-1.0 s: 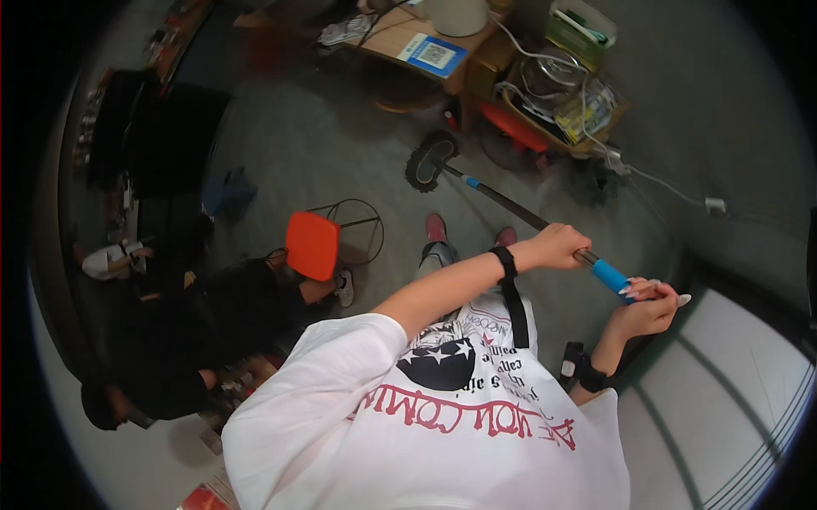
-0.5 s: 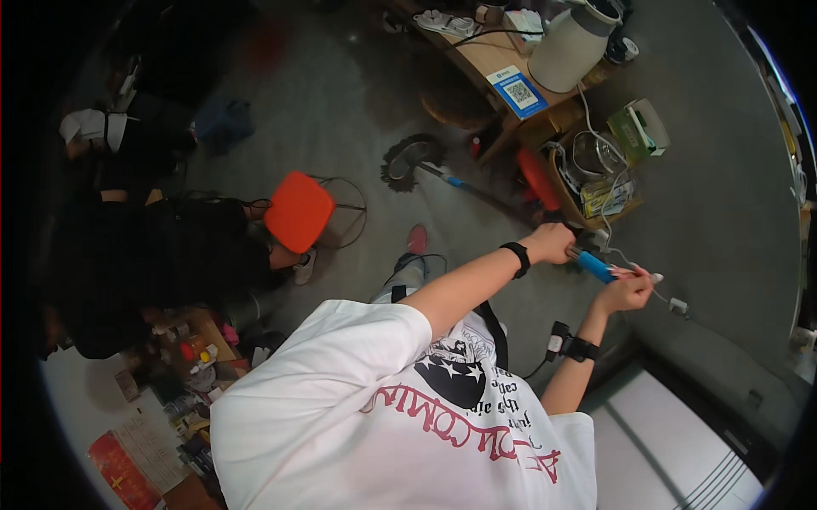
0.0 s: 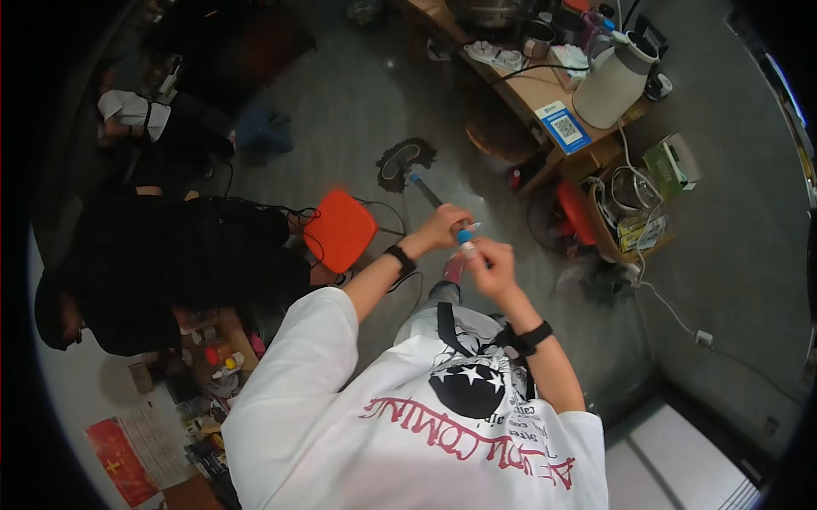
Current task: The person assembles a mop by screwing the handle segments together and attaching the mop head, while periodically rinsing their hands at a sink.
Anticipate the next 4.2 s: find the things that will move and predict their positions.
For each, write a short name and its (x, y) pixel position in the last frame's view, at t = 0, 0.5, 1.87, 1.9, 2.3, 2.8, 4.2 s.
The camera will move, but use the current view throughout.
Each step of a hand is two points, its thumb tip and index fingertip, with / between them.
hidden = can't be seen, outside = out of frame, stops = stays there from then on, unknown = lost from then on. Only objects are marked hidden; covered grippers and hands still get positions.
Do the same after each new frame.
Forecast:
mop with blue-trimmed metal handle and gray head: (430, 196) (525, 271) (435, 161) (428, 152) (399, 86) (368, 40) outside
left hand: (471, 233)/(474, 222) (563, 307)/(571, 299) (498, 219)/(502, 208) (493, 211)/(497, 200) (459, 125)/(460, 116) (416, 58)/(414, 58) outside
right hand: (474, 248)/(472, 253) (621, 344)/(598, 344) (522, 205)/(506, 227) (512, 196)/(498, 218) (456, 95)/(454, 114) (398, 34)/(398, 47) outside

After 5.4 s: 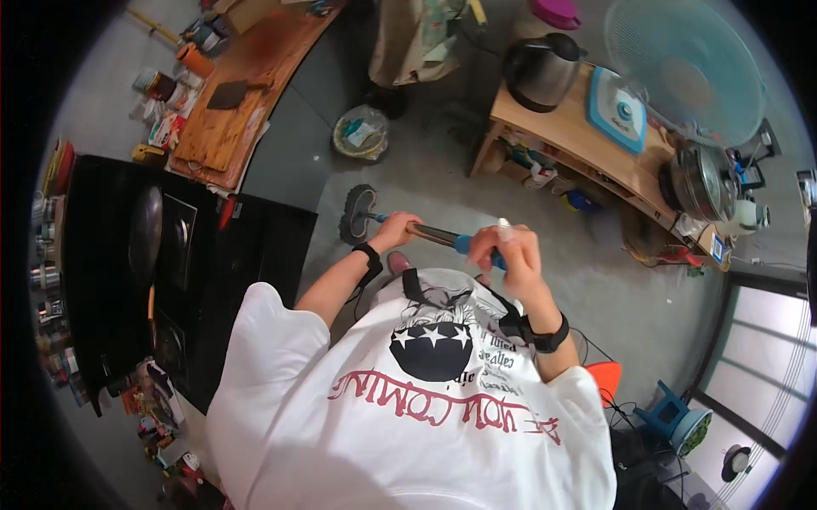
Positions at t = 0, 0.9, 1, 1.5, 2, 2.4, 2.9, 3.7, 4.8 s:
mop with blue-trimmed metal handle and gray head: (428, 232) (562, 308) (540, 297) (362, 212) (435, 248) (583, 339) (587, 317) (400, 230) (624, 330)
left hand: (414, 231)/(419, 221) (576, 346)/(576, 337) (564, 330)/(562, 321) (361, 218)/(361, 211) (416, 240)/(421, 233) (556, 328)/(560, 320) (586, 345)/(590, 339) (386, 216)/(395, 209) (602, 355)/(607, 353)
right hand: (507, 227)/(479, 262) (683, 443)/(679, 428) (685, 412)/(680, 400) (406, 184)/(394, 201) (524, 264)/(505, 285) (664, 446)/(659, 425) (682, 442)/(676, 430) (416, 265)/(419, 266) (677, 463)/(677, 446)

